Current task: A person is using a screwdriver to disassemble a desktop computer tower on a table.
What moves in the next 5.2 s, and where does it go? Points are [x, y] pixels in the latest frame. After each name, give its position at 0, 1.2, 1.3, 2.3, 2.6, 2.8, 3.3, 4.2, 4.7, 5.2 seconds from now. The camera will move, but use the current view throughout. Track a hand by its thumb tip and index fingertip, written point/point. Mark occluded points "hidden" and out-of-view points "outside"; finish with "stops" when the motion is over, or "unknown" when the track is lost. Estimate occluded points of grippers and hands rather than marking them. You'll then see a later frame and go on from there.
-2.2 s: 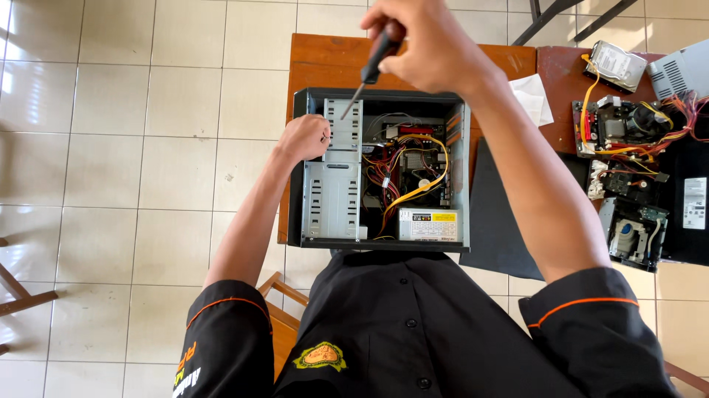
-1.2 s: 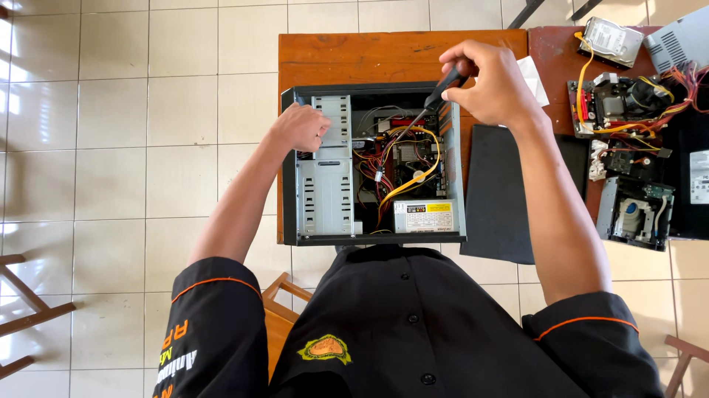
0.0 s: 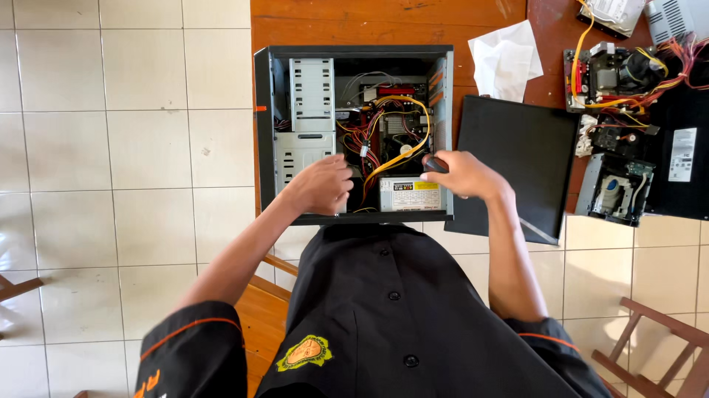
black-handled screwdriver: [445, 169] [487, 208] [493, 209] [255, 187] [246, 192] [245, 193] [241, 207] hidden hidden hidden
left hand: [349, 195]/[343, 191] [349, 205]/[347, 191] [360, 198]/[352, 187] [285, 208]/[277, 214] [284, 211]/[278, 212] [285, 212]/[279, 213] [278, 209]/[268, 217] [274, 213]/[267, 219] [265, 217]/[258, 223] [264, 216]/[258, 221]
right hand: [424, 176]/[436, 177] [466, 196]/[466, 194] [474, 187]/[471, 186] [247, 207]/[259, 190] [236, 215]/[250, 198] [239, 213]/[251, 198] [245, 223]/[247, 214] [254, 226]/[237, 220] [246, 244]/[234, 245] [257, 230]/[231, 218]

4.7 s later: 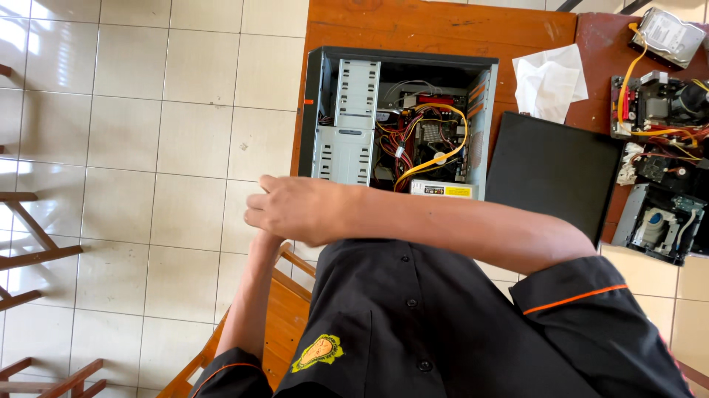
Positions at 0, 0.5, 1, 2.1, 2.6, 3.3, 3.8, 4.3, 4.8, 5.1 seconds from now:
black-handled screwdriver: hidden hidden hidden hidden hidden hidden hidden [309, 204] [359, 152] [367, 150]
left hand: [300, 205]/[293, 210] [299, 204]/[293, 209] [296, 204]/[292, 208] [295, 211]/[294, 215] [296, 211]/[295, 215] [298, 204]/[299, 209] [303, 198]/[305, 203] [315, 202]/[311, 199] [331, 203]/[329, 179] [342, 194]/[343, 192]
right hand: [288, 219]/[277, 218] [301, 206]/[279, 192] [284, 212]/[271, 212] [291, 195]/[271, 185] [282, 204]/[271, 190] [292, 183]/[284, 175] [291, 179]/[286, 165] [306, 185]/[290, 163] [354, 151]/[351, 115] [370, 137]/[374, 104]

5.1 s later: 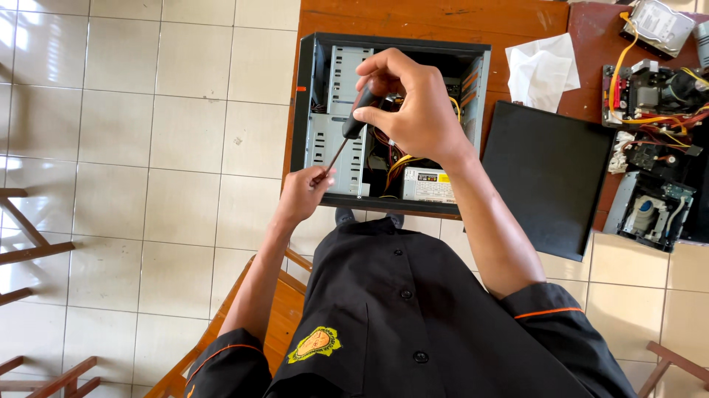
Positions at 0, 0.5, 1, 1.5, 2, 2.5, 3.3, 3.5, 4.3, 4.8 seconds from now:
black-handled screwdriver: [353, 125] [458, 116] [464, 173] [533, 204] [521, 224] [517, 234] [518, 232] [446, 198] [384, 193] [382, 198]
small metal screw: [325, 177] [315, 153] [448, 161] hidden hidden hidden hidden [514, 209] stops
left hand: [333, 179]/[333, 178] [327, 157]/[325, 162] [456, 161]/[454, 173] [416, 180]/[417, 188] [371, 187]/[369, 179] [369, 189]/[370, 180] [371, 150]/[369, 150] [283, 155]/[285, 170] [291, 186]/[301, 188] [282, 179]/[288, 169]
right hand: [356, 112]/[360, 77] [510, 74]/[500, 62] [446, 172]/[450, 166] [522, 197]/[525, 207] [507, 207]/[509, 211] [506, 209]/[510, 213] [504, 208]/[507, 210] [437, 199]/[438, 192] [374, 193]/[375, 185] [365, 197]/[369, 171]

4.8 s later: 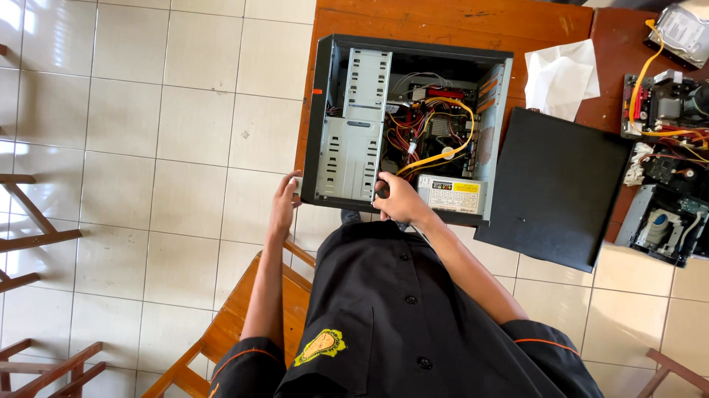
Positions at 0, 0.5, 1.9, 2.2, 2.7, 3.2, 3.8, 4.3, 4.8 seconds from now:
black-handled screwdriver: [393, 203] [411, 218] [410, 198] [432, 213] [434, 213] [432, 208] stops
left hand: [293, 180]/[299, 171] [288, 176]/[301, 165] [295, 183]/[302, 172] [296, 183]/[303, 177] [301, 180]/[315, 172] [302, 177]/[310, 165] [299, 174]/[314, 167] [290, 176]/[307, 173] [299, 171]/[297, 157]
right hand: [377, 202]/[382, 176] [381, 203]/[380, 186] [388, 195]/[389, 188] [390, 197]/[387, 190] [389, 197]/[389, 190] [391, 195]/[389, 189] [392, 190]/[390, 187] stops

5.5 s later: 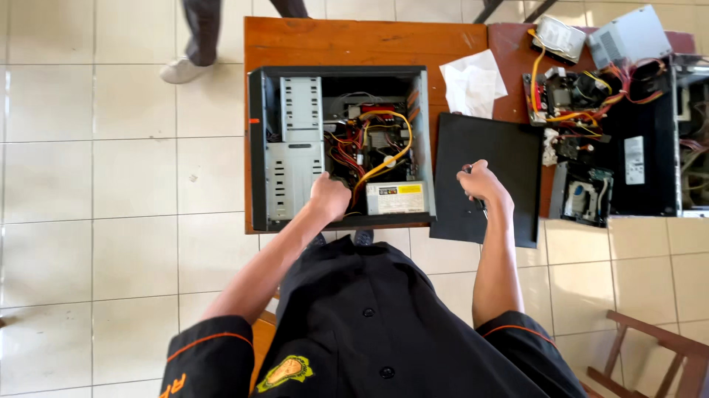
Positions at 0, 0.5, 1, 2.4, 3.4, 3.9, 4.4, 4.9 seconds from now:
black-handled screwdriver: [477, 197] [489, 192] [486, 193] [485, 176] stops
left hand: [338, 207]/[335, 206] [341, 210]/[342, 205] [348, 184]/[350, 190] [295, 206]/[270, 204] [302, 189]/[279, 156] [347, 209]/[331, 209] [344, 209]/[331, 208] [342, 206]/[332, 200]
right hand: [462, 175]/[471, 177] [457, 176]/[456, 168] [455, 183]/[456, 170] [344, 212]/[347, 211] [352, 216]/[362, 213] [350, 218]/[354, 215] [354, 217]/[361, 213] [347, 159]/[347, 164]

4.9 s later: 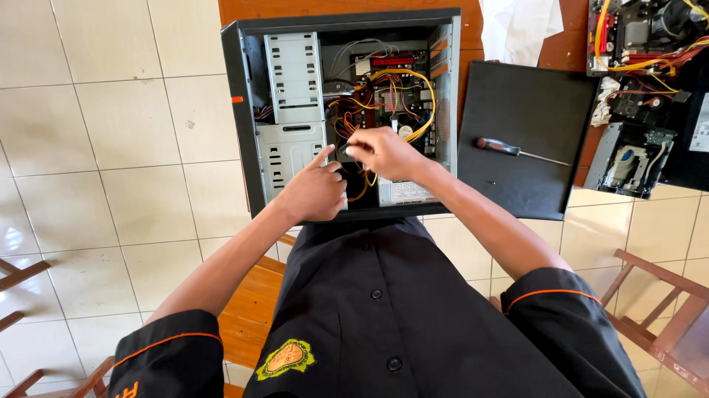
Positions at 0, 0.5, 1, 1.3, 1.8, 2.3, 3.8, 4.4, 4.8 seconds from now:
multicolored power cable with black connector: [357, 158] [363, 135] [350, 126] [354, 132] [343, 164] [339, 171] stops
left hand: [346, 200]/[335, 190] [377, 177]/[365, 141] [365, 142]/[365, 138] [361, 147]/[353, 136] [345, 197]/[337, 146] [345, 205]/[339, 150] [345, 204]/[359, 164] [345, 202]/[354, 162] [345, 203]/[351, 181]
right hand: [350, 152]/[351, 156] [357, 122]/[354, 121] [357, 183]/[370, 190] [347, 193]/[356, 198] [354, 195]/[367, 197] [355, 193]/[364, 196] [350, 187]/[352, 187] stops

